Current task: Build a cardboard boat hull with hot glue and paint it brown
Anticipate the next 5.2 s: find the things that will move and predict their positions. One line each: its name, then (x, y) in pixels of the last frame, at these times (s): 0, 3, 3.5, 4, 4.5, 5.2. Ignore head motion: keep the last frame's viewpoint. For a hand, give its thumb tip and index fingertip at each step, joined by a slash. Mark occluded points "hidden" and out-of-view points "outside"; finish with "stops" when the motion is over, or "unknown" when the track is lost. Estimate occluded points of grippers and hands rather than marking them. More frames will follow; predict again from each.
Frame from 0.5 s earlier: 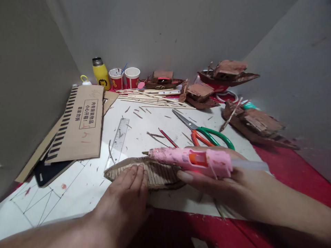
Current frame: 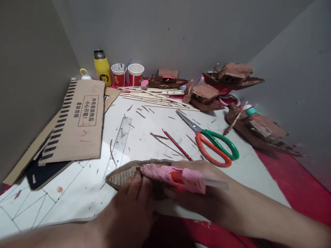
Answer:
pink hot glue gun: (176, 177) hidden (250, 168) (201, 160) (212, 160) (257, 161)
left hand: (157, 206)/(153, 185) (152, 209)/(160, 188) (159, 208)/(160, 181) (163, 210)/(166, 179) (169, 211)/(168, 187) (174, 207)/(174, 180)

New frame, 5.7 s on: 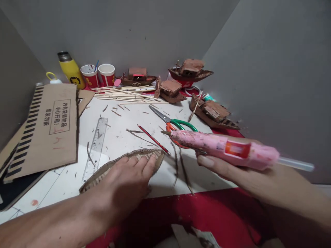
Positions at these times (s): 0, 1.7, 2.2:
pink hot glue gun: (228, 148) (212, 138) (149, 142)
unpainted cardboard boat hull: (124, 170) (129, 161) (129, 168)
left hand: (144, 182)/(155, 157) (136, 198)/(142, 203) (114, 139)/(111, 125)
right hand: (196, 158)/(179, 140) (176, 150)/(160, 131) (139, 151)/(128, 140)

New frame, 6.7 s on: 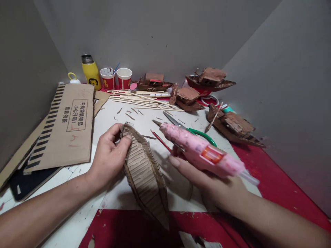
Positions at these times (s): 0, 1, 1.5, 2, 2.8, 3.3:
pink hot glue gun: (203, 152) (175, 150) (189, 167) (186, 163) (202, 153) (199, 150)
unpainted cardboard boat hull: (145, 175) (155, 195) (150, 192) (150, 195) stops
left hand: (132, 136)/(133, 138) (144, 146)/(144, 146) (139, 143)/(135, 144) (142, 150)/(138, 147) (140, 148)/(137, 149) (138, 146)/(138, 147)
right hand: (169, 159)/(162, 134) (156, 159)/(157, 158) (163, 170)/(155, 157) (164, 169)/(155, 156) (173, 159)/(161, 142) (171, 157)/(164, 150)

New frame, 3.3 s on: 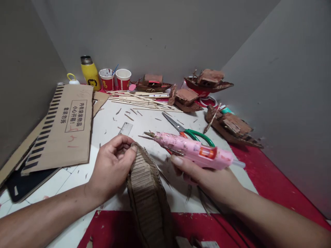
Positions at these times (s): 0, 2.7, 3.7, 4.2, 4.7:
pink hot glue gun: (197, 151) (182, 187) (159, 174) (179, 175) (208, 176)
unpainted cardboard boat hull: (149, 197) (124, 185) (124, 185) (122, 185) (127, 185)
left hand: (136, 147)/(136, 148) (137, 212)/(140, 190) (137, 213)/(142, 193) (137, 211)/(142, 192) (139, 212)/(146, 188)
right hand: (169, 157)/(163, 150) (176, 198)/(187, 202) (149, 186)/(163, 193) unknown

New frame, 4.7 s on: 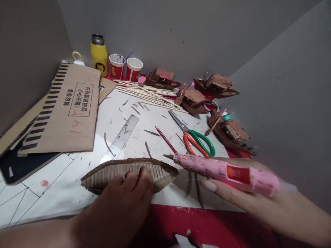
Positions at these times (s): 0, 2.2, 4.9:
pink hot glue gun: (228, 173) (193, 182) (178, 171)
unpainted cardboard boat hull: (130, 176) (151, 181) (149, 175)
left hand: (142, 202)/(150, 181) (134, 160)/(132, 153) (139, 187)/(147, 176)
right hand: (199, 181)/(182, 161) (177, 191)/(189, 199) (170, 179)/(185, 186)

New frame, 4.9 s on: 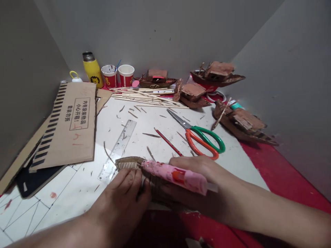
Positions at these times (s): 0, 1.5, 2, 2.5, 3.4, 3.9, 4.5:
pink hot glue gun: (175, 175) (170, 173) (217, 181) (224, 170) outside stops
unpainted cardboard boat hull: (150, 180) (151, 181) (158, 183) (162, 184) (162, 186) (147, 187) (122, 202)
left hand: (140, 193)/(148, 182) (141, 198)/(149, 183) (143, 201)/(151, 183) (148, 200)/(152, 183) (132, 160)/(130, 162) (138, 149)/(137, 147) (133, 140)/(138, 147)
right hand: (167, 184)/(183, 190) (168, 179)/(183, 190) (194, 186)/(176, 173) (206, 171)/(204, 163) (147, 157)/(140, 138) (137, 134)/(135, 136) (138, 134)/(135, 139)

